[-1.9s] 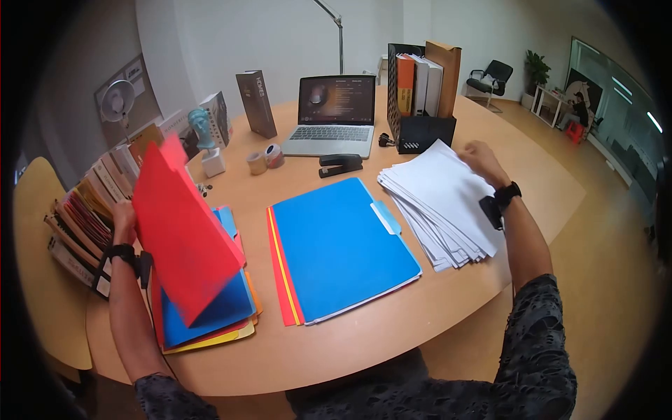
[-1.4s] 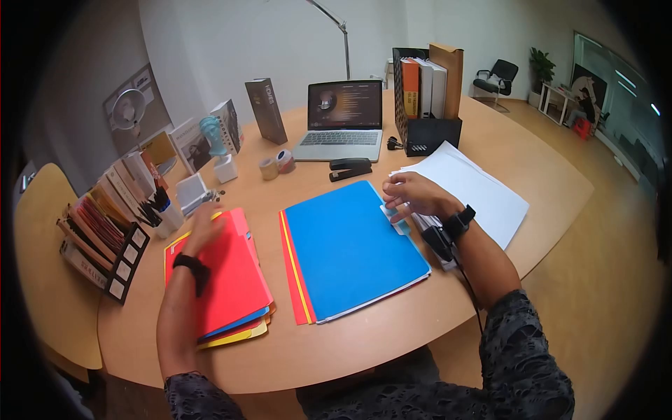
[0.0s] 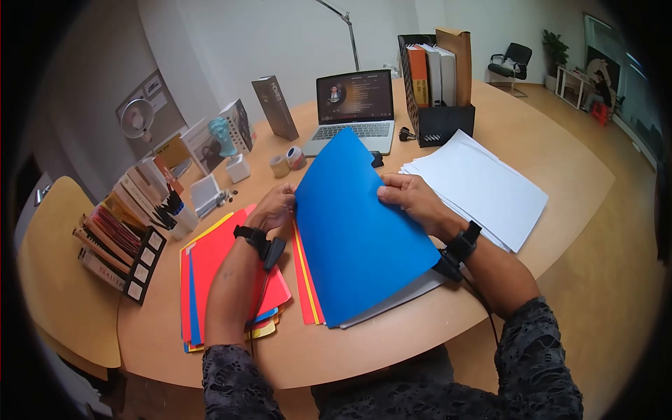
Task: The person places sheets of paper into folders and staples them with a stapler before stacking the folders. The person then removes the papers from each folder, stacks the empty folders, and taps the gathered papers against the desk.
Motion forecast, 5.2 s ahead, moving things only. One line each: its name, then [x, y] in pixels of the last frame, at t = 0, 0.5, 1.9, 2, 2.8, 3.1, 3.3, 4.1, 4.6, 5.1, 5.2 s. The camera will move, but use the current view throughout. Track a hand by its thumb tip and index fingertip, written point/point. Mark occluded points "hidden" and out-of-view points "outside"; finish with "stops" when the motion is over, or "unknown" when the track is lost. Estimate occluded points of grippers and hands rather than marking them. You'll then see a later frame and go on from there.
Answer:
blue folder: [357, 229] [294, 241] [275, 234] [276, 234] [262, 186] [218, 247] [224, 252] [214, 247] stops
red folder: hidden [352, 272] [352, 272] [352, 272] [352, 272] [352, 272] [352, 272] [345, 249] [349, 248] [352, 235] [350, 231]
stapled white sheets: [404, 296] [344, 213] [481, 185] stops
stapled white sheets: hidden [422, 259] [422, 259] [422, 259] [422, 259] [422, 259] [422, 259] [404, 286] [405, 286] [410, 288] [411, 281]
left hand: [299, 201]/[303, 193] [264, 199]/[266, 195] [284, 197]/[290, 198] [281, 196]/[287, 197] [217, 190]/[226, 183] [179, 247]/[186, 245] [194, 244]/[191, 235] [299, 206]/[295, 196] [305, 204]/[299, 197] [294, 196]/[300, 191] [285, 189]/[292, 184]
right hand: [377, 191]/[367, 188] [403, 166]/[401, 169] [501, 140]/[507, 145] [469, 133]/[471, 143] [403, 176]/[400, 185] [404, 182]/[405, 187] [402, 184]/[400, 188] [384, 206]/[380, 200] [376, 204]/[371, 216] [377, 196]/[363, 196] [389, 180]/[372, 190]

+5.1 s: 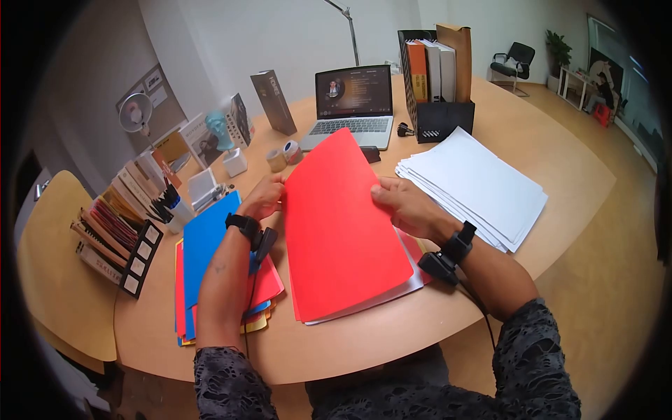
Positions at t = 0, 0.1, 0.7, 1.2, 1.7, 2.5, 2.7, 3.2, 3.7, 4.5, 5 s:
red folder: [341, 229] [339, 225] [267, 199] [225, 214] [181, 234] [155, 220] [200, 252] [188, 270] stops
yellow folder: [350, 246] [350, 246] [350, 246] [350, 246] [350, 246] [350, 246] [350, 246] [350, 246] [348, 245] [339, 232] [332, 232]
stapled white sheets: [404, 286] [405, 278] [351, 242] [355, 218] [480, 160] [479, 181] stops
left hand: [289, 190]/[295, 185] [280, 183]/[287, 178] [234, 171]/[239, 172] [168, 203]/[176, 207] [160, 211]/[166, 211] [154, 193]/[161, 192] [162, 202]/[167, 206] [260, 202]/[262, 205] [289, 210]/[292, 218] [286, 191]/[296, 176] [291, 193]/[300, 174]
right hand: [371, 190]/[357, 190] [383, 174]/[367, 184] [381, 206]/[388, 199] [395, 189]/[389, 186] [501, 127]/[503, 131] [388, 154]/[390, 153] [380, 173]/[383, 171] [390, 178]/[388, 180] [382, 188]/[380, 189] [374, 181]/[374, 185] [365, 184]/[358, 186]

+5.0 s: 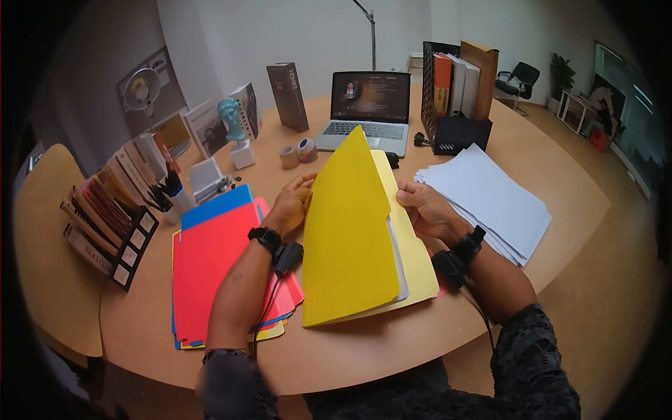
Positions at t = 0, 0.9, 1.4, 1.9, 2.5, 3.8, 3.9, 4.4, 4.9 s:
yellow folder: [355, 236] [301, 254] [356, 242] [286, 248] [307, 260] [371, 223] [379, 206] [227, 230] [257, 262]
stapled white sheets: [399, 273] [348, 227] [411, 301] [362, 237] [414, 185] [494, 198] stops
left hand: [312, 193]/[321, 173] [300, 191]/[305, 183] [294, 188]/[300, 187] [248, 259]/[254, 264] [277, 205]/[283, 213] [299, 157]/[315, 170] [310, 170]/[323, 177] [171, 216]/[181, 212] [247, 229]/[252, 220]
right hand: [397, 191]/[388, 193] [412, 176]/[402, 208] [396, 211]/[400, 219] [398, 195]/[398, 198] [454, 147]/[452, 150] [413, 186]/[407, 183] [417, 176]/[410, 174] [419, 186]/[416, 190] [418, 191]/[421, 192]

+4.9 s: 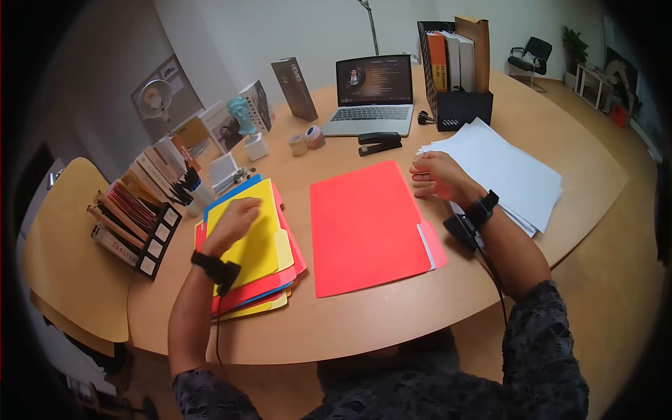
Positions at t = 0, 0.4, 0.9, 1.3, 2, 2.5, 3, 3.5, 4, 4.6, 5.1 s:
red folder: [370, 228] [370, 228] [362, 231] [357, 215] [369, 223] [302, 226] [284, 221] [268, 214] [307, 217] [347, 205] [271, 180]
stapled white sheets: [426, 247] [426, 247] [407, 261] [411, 257] [430, 252] [364, 221] [349, 198] [379, 174] [494, 170] [501, 170] [501, 170]
left hand: [255, 211]/[261, 203] [313, 202]/[316, 205] [319, 198]/[321, 204] [306, 167]/[314, 155] [319, 176]/[324, 170] [299, 171]/[308, 166] [300, 171]/[310, 169] [314, 161]/[323, 161] [340, 145]/[348, 148] [274, 144]/[281, 149] [231, 184]/[235, 178]
right hand: [414, 164]/[416, 166] [415, 168]/[421, 167] [401, 178]/[400, 181] [400, 180]/[388, 179] [401, 161]/[385, 169] [403, 176]/[404, 171] [397, 187]/[394, 184] [441, 146]/[435, 147] [536, 150]/[533, 150] [375, 175]/[373, 181] [328, 141]/[319, 157]

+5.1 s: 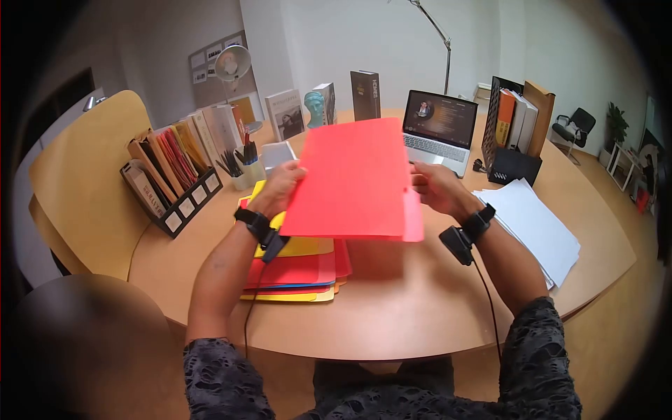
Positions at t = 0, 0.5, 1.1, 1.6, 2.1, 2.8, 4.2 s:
yellow folder: [299, 245] [299, 245] [326, 174] [354, 53] hidden hidden hidden
red folder: [352, 181] [285, 221] [373, 219] [444, 143] [437, 176] [444, 160] [431, 171]
stack of colored folders: [294, 286] [294, 286] [371, 257] [446, 136] [456, 166] [455, 155] [422, 167]
left hand: [308, 171]/[313, 167] [241, 213]/[238, 218] [328, 211]/[333, 211] [362, 122]/[354, 103] [367, 91]/[358, 71] [357, 101]/[350, 96] [374, 194]/[371, 180]
right hand: [415, 163]/[402, 174] [337, 209]/[343, 216] [415, 216]/[418, 224] [468, 157]/[463, 148] [468, 127]/[494, 90] [469, 129]/[483, 106] [449, 217]/[446, 203]

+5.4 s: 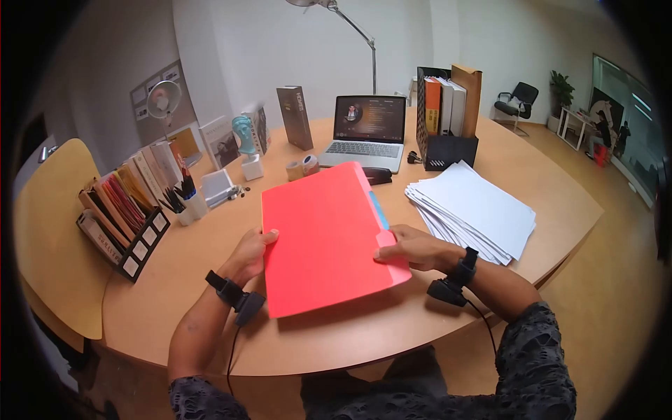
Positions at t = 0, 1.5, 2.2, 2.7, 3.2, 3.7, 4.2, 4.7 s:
red folder: [328, 239] [360, 235] stops
stack of colored folders: [330, 241] [348, 248] stops
stack of white paper: [472, 210] [444, 213] [447, 147] [454, 162] [459, 162] [461, 166] stops
stapled white sheets: [477, 206] [445, 207] [456, 145] [466, 158] [481, 157] [480, 162] [484, 163] [487, 164]
left hand: [278, 229]/[286, 229] [413, 193]/[414, 193] [427, 139]/[417, 123] [414, 112]/[407, 114] [440, 104]/[415, 68] [409, 110]/[405, 119] [436, 105]/[425, 86] [430, 96]/[421, 91]
right hand: [374, 255]/[369, 252] [457, 206]/[471, 208] [482, 144]/[478, 139] [486, 143]/[488, 131] [497, 125]/[520, 90] [501, 126]/[507, 121] [504, 121]/[517, 102] [506, 115]/[509, 103]

